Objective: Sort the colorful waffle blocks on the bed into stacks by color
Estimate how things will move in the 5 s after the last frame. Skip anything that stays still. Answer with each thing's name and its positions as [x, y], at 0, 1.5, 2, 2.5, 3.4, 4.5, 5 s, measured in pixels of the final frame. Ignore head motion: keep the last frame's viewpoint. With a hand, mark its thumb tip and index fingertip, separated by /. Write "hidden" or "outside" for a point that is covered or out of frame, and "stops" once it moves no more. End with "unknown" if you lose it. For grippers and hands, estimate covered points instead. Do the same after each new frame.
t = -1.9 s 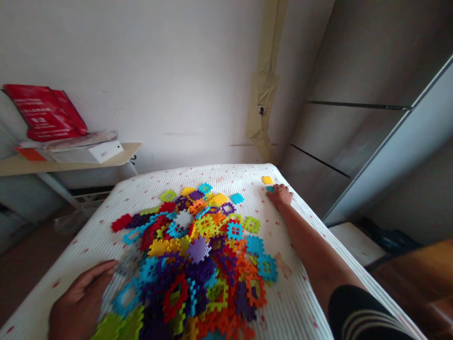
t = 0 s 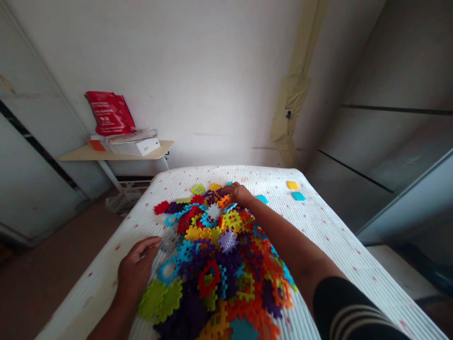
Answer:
purple waffle block: [224, 192] [305, 208] stops
yellow waffle block: [243, 199] [243, 199] [243, 199] [243, 199] [242, 198] [292, 184] [291, 183]
right hand: [232, 197]/[223, 193] [301, 211]/[306, 208] [304, 210]/[305, 204] [303, 210]/[304, 205] [250, 201]/[249, 191] [291, 187]/[296, 183] [290, 186]/[296, 184]

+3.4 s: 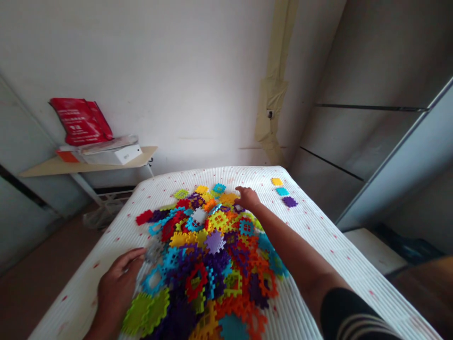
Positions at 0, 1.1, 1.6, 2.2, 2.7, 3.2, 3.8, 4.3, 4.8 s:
yellow waffle block: [229, 199] [276, 181] stops
lime green waffle block: [155, 311] [155, 311] [155, 311] [155, 311] [155, 311] [155, 311] [155, 311] [155, 311] [147, 317]
right hand: [237, 201]/[236, 191] [275, 184]/[279, 180] [275, 183]/[280, 181] [270, 183]/[272, 177] [220, 195]/[212, 187] [236, 205]/[224, 204] [240, 208]/[239, 210] [234, 222]/[229, 217] outside/[157, 325]

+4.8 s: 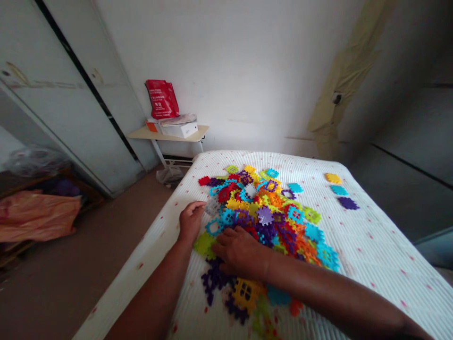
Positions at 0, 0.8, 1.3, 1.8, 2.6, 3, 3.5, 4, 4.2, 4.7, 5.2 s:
lime green waffle block: [212, 248] [295, 217] [361, 216] [354, 214] [357, 217] [366, 219] stops
purple waffle block: [265, 215] [265, 215] [265, 215] [265, 215] [265, 215] [265, 215] [261, 214] [298, 190] [348, 191] [346, 199] [344, 200]
right hand: [219, 265]/[219, 255] [303, 219]/[297, 210] [356, 218]/[361, 212] [348, 215]/[358, 216] [352, 216]/[361, 212] [325, 216]/[320, 209] [270, 222]/[258, 208] [299, 200]/[300, 184] [342, 195]/[347, 189] [344, 202]/[351, 201] [341, 203]/[349, 203]

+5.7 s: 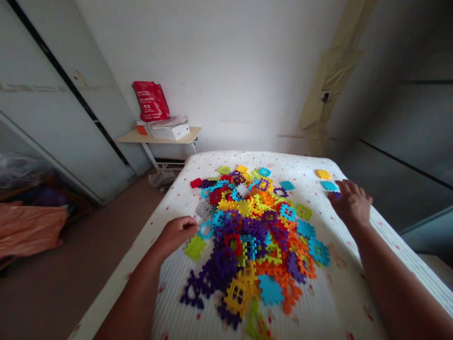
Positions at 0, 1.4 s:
left hand: [198, 229]/[197, 229] [193, 250]/[192, 249]
right hand: [330, 191]/[334, 182] [297, 200]/[292, 197]

